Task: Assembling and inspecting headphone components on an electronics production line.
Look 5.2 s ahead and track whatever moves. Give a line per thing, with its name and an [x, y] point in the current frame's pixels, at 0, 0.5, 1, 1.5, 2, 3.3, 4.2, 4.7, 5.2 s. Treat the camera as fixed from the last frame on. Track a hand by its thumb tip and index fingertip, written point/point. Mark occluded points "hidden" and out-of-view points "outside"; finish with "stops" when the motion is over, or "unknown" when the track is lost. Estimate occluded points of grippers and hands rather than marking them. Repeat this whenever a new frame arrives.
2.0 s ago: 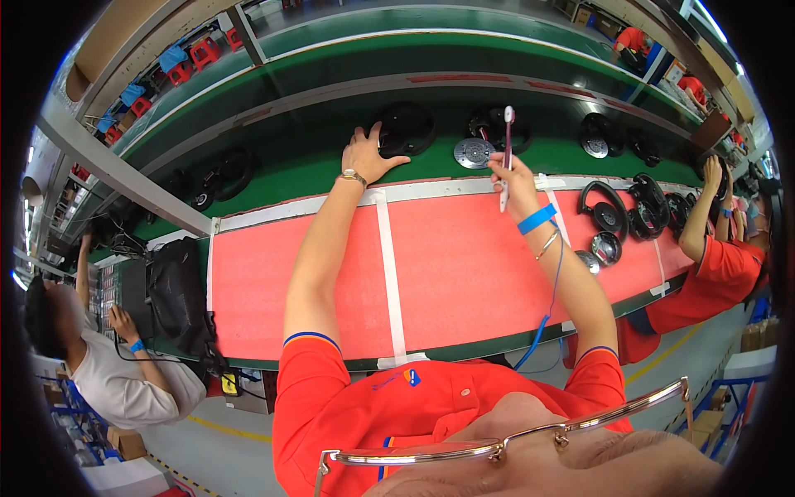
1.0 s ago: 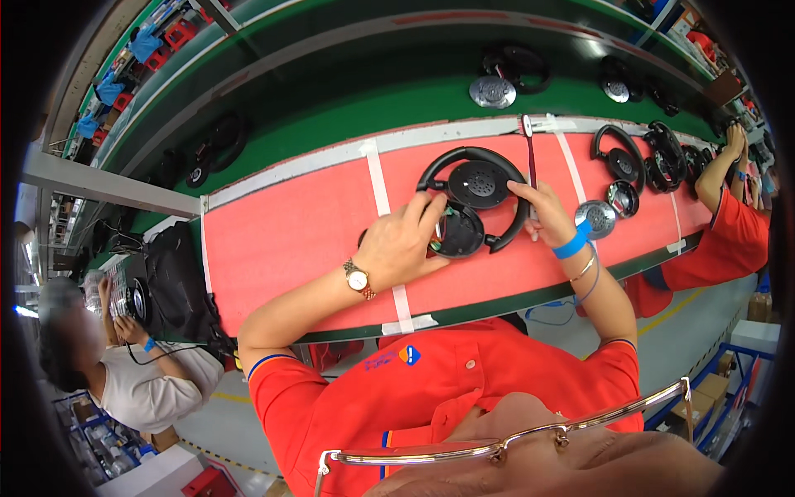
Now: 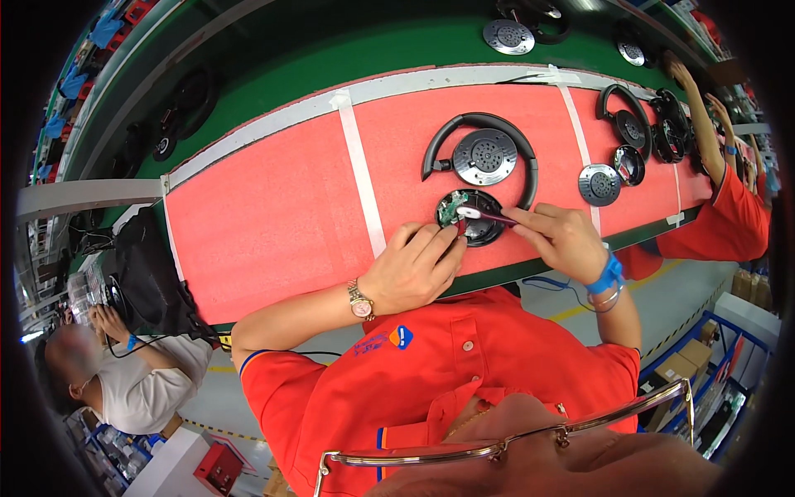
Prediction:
maroon and white toothbrush: [499, 219] [524, 207] [520, 178] [469, 207] [473, 217] [529, 137] [507, 43] [511, 42] [501, 38]
black headphones with open earcup: [481, 176] [489, 183] [470, 176] [463, 173] [463, 175] [462, 176] [462, 49] [473, 4] outside
left hand: [450, 263]/[464, 241] [454, 267]/[469, 243] [435, 249]/[439, 224] [438, 261]/[452, 229] [442, 262]/[455, 230] [440, 262]/[455, 231] [386, 59]/[370, 35] [421, 20]/[392, 4] [270, 57]/[228, 63]
right hand: [527, 232]/[511, 211] [532, 225]/[524, 200] [516, 206]/[519, 167] [500, 227]/[480, 202] [508, 234]/[480, 213] [530, 166]/[526, 139] [492, 73]/[497, 60] [493, 31]/[488, 34] [486, 35]/[483, 24]

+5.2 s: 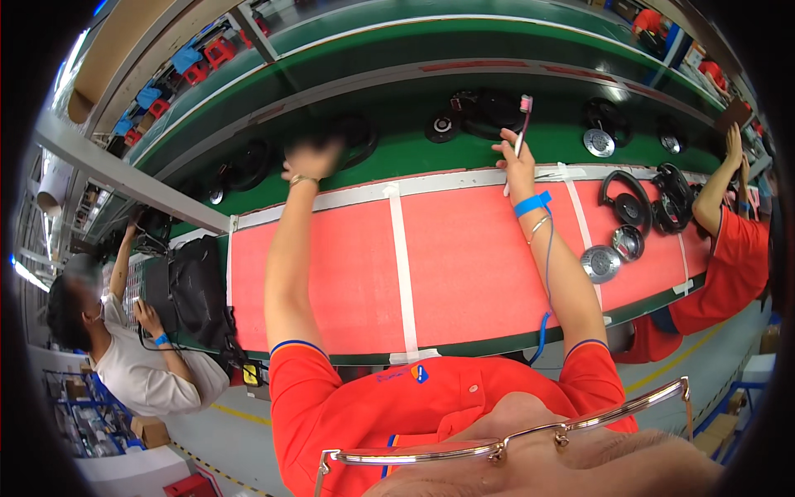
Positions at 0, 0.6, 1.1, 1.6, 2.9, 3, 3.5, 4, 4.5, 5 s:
maroon and white toothbrush: [518, 143] [466, 160] [513, 216] [528, 208] [478, 303] [487, 297] [486, 299] [508, 290] [532, 228] [506, 147]
black headphones with open earcup: [345, 142] [396, 157] [450, 236] [491, 258] [483, 264] [482, 266] [483, 267] [483, 267] [487, 263] [447, 154]
left hand: [337, 145]/[302, 141] [366, 165]/[334, 139] [426, 262]/[398, 211] [414, 303]/[410, 264] [459, 328]/[463, 315] [458, 330]/[463, 317] [458, 333]/[465, 317] [462, 337]/[465, 315] [461, 342]/[468, 311] [412, 166]/[397, 153]
right hand: [505, 141]/[504, 130] [455, 164]/[455, 158] [494, 229]/[491, 227] [519, 222]/[514, 226] [512, 321]/[482, 300] [515, 321]/[487, 299] [512, 326]/[487, 300] [538, 313]/[519, 286] [529, 249]/[524, 245] [494, 172]/[493, 153]

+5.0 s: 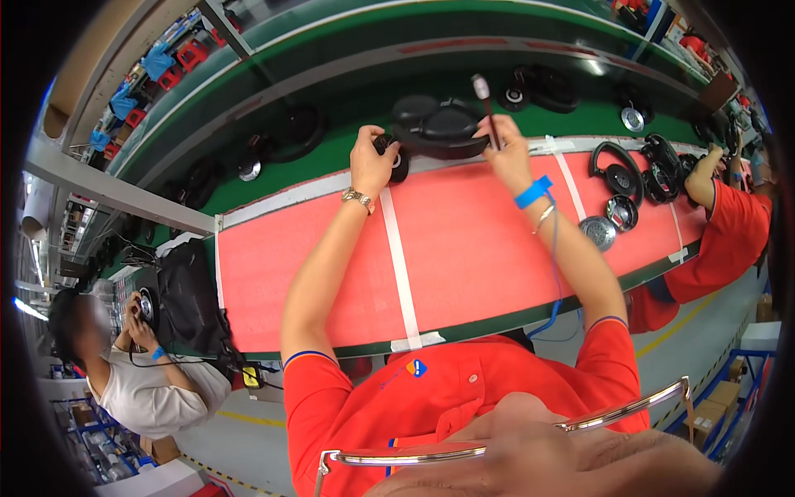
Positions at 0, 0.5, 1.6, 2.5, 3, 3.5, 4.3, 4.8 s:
maroon and white toothbrush: [492, 122] [476, 108] [476, 110] [489, 154] [511, 178] [459, 273] [477, 258] [475, 276]
black headphones with open earcup: [437, 128] [426, 90] [449, 105] stops
black headphones with open earcup: [291, 133] [291, 133] [318, 122] [436, 182] [470, 225] [481, 229] stops
left hand: [397, 147]/[381, 136] [388, 118]/[376, 111] [289, 154]/[281, 143] [354, 206]/[377, 187] [445, 321]/[454, 311] [453, 335]/[462, 327] [453, 322]/[468, 309] [455, 321]/[466, 308]
right hand: [482, 148]/[479, 129] [448, 109]/[456, 114] [458, 124]/[460, 104] [469, 159]/[465, 152] [511, 195]/[511, 174] [484, 278]/[469, 265] [512, 273]/[488, 254] [512, 284]/[485, 267]

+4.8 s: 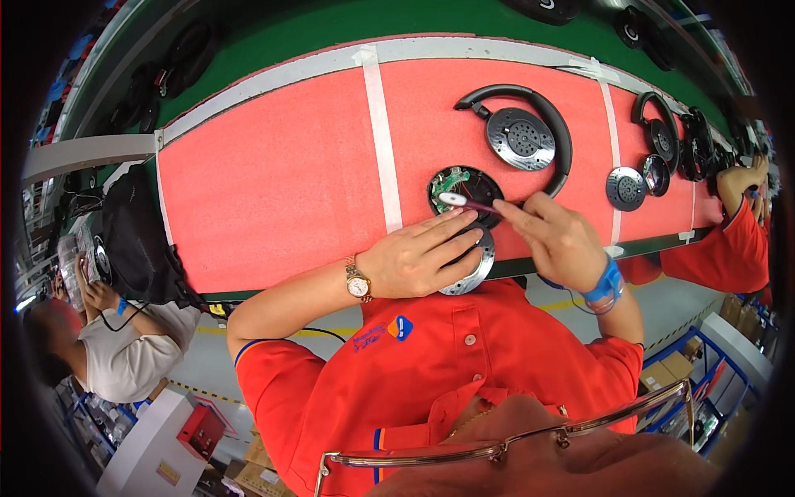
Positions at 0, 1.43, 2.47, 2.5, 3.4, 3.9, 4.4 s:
maroon and white toothbrush: [487, 209] [554, 162] [568, 40] [555, 33] [502, 17] [726, 338] [735, 405]
black headphones with open earcup: [507, 155] [503, 157] [484, 16] [476, 14] outside outside outside
left hand: [455, 262]/[472, 249] [458, 260]/[470, 251] [358, 44]/[387, 15] [353, 37]/[379, 9] outside outside [222, 67]/[199, 67]
right hand: [531, 228]/[502, 201] [563, 192]/[558, 160] [526, 72]/[530, 47] [516, 67]/[519, 44] [483, 9]/outside [736, 345]/[683, 350] [707, 448]/[670, 439]

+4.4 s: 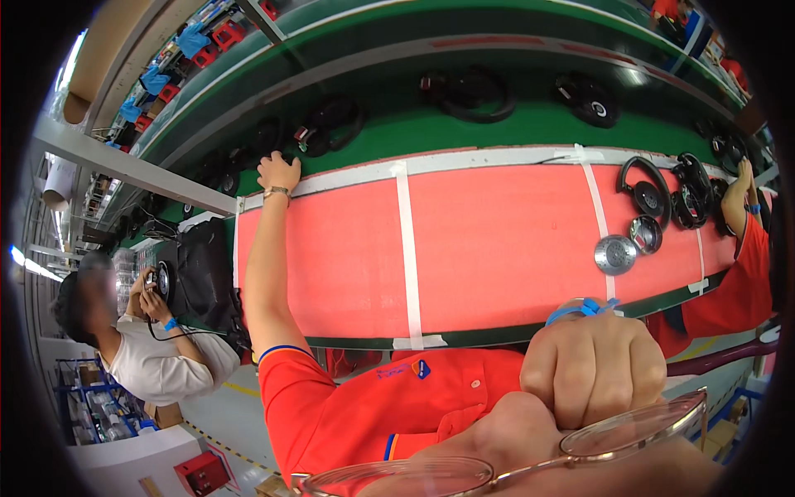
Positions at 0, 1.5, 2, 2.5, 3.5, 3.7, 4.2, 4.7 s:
maroon and white toothbrush: [696, 363] [629, 290] [591, 202] [504, 223] [484, 257] [493, 256] [529, 176] [542, 136]
black headphones with open earcup: [330, 124] [360, 113] [391, 120] [472, 223] [474, 227] [476, 226] [467, 226] [456, 152]
left hand: [297, 159]/[278, 154] [350, 135]/[344, 133] [369, 145]/[366, 138] [463, 297]/[470, 277] [466, 304]/[466, 279] [468, 306]/[468, 277] [463, 310]/[468, 281] [443, 220]/[438, 199]
right hand: [671, 416]/[620, 419] [571, 396]/[548, 416] [521, 268]/[515, 278] [506, 236]/[506, 234] [515, 281]/[489, 257] [521, 284]/[496, 258] [530, 193]/[531, 175] [519, 164]/[522, 157]

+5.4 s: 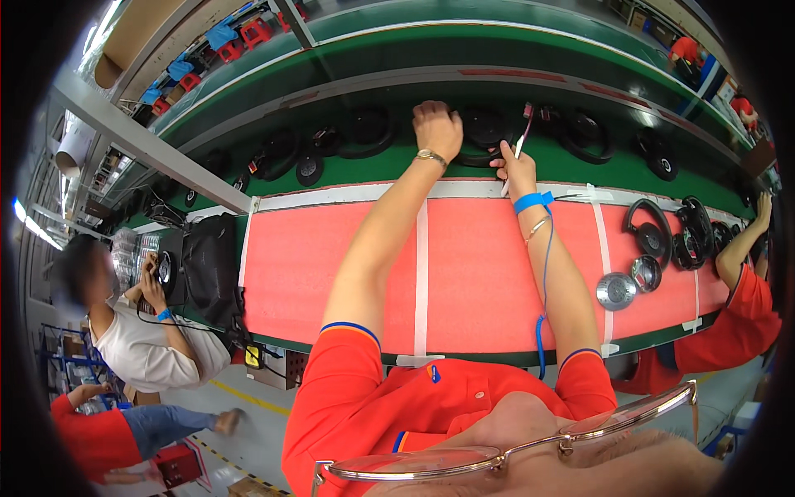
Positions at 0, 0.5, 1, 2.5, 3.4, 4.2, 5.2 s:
maroon and white toothbrush: [518, 149] [532, 148] [522, 146] [559, 213] [484, 289] [490, 312] [551, 218]
black headphones with open earcup: [356, 132] [356, 132] [369, 134] [486, 261] [504, 264] [507, 266] [498, 263]
left hand: [456, 114]/[446, 111] [394, 127]/[377, 113] [341, 151]/[338, 143] [423, 306]/[432, 283] [464, 347]/[481, 332] stops
right hand: [503, 143]/[500, 148] [516, 143]/[520, 135] [505, 143]/[503, 139] [549, 246]/[545, 218] [496, 309]/[496, 294] [528, 331]/[503, 302] [547, 236]/[549, 226]

